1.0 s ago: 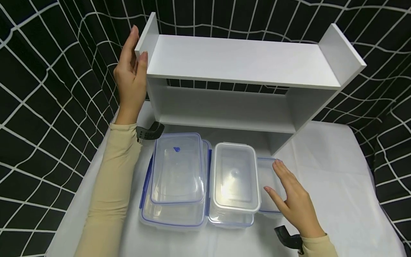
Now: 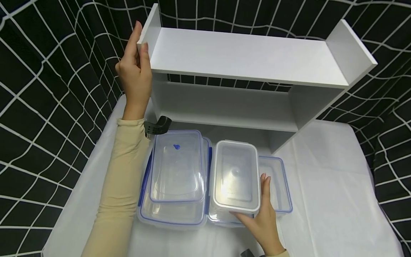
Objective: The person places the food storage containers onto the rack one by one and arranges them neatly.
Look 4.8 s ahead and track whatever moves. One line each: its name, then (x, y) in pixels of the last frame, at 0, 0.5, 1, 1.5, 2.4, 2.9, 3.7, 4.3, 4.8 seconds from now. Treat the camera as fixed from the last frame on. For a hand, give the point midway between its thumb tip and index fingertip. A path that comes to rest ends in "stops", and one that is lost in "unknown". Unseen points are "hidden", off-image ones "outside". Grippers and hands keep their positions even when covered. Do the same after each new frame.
clear container with white-rimmed lid: (236, 176) (236, 176) (234, 175) (236, 173) (235, 167) (245, 163) (259, 153) (276, 141) (296, 117)
right hand: (253, 188) (253, 188) (253, 189) (255, 187) (256, 182) (266, 180) (279, 179) (293, 171) (316, 149)

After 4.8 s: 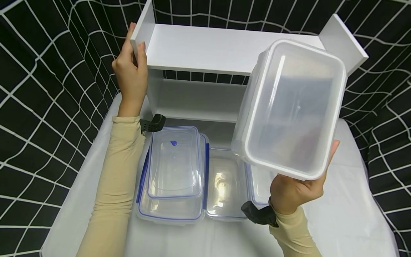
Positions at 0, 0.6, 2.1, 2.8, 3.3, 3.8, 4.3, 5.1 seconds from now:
clear container with white-rimmed lid: (290, 111) (280, 67) (243, 38) (234, 36) (225, 33) (220, 31) (213, 29) (192, 25)
right hand: (309, 142) (302, 105) (275, 64) (263, 63) (256, 60) (249, 60) (242, 58) (223, 54)

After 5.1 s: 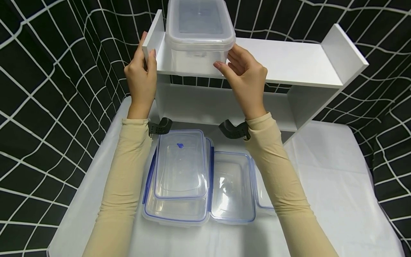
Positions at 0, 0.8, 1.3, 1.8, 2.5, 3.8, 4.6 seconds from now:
right hand: (229, 61) (227, 60) (232, 61) (250, 86) (261, 133) (289, 182) (285, 188)

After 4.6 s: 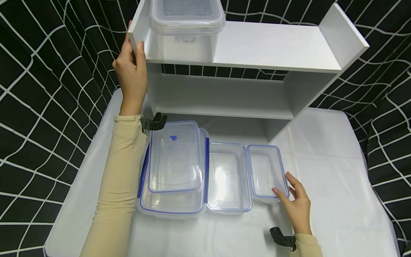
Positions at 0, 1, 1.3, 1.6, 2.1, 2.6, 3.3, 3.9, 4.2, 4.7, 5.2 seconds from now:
small deep clear container with blue-rimmed lid: (268, 173) (268, 173) (267, 172) (267, 172) (269, 170) (273, 166) (282, 156) (287, 149) (288, 143) (289, 119) (293, 85)
right hand: (282, 177) (278, 182) (278, 182) (278, 181) (280, 180) (284, 177) (292, 172) (300, 168) (301, 165) (301, 150) (302, 122)

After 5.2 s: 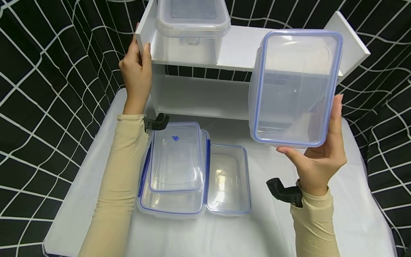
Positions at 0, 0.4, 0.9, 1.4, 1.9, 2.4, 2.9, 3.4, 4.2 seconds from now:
small deep clear container with blue-rimmed lid: (295, 89) (287, 68) (282, 52) (276, 43) (275, 43) (270, 40) (261, 35) (256, 32) (250, 27)
right hand: (303, 125) (300, 101) (301, 80) (303, 59) (299, 76) (292, 76) (282, 70) (276, 68) (270, 62)

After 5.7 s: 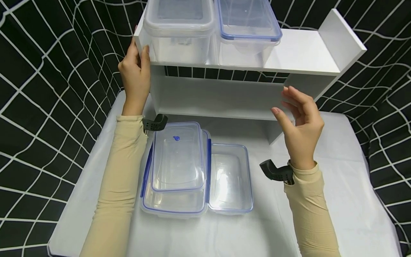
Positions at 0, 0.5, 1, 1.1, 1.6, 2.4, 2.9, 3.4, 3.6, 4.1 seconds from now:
right hand: (281, 101) (274, 129) (272, 154) (271, 159) (258, 177) (244, 193) (246, 193) (244, 191) (244, 191) (247, 192)

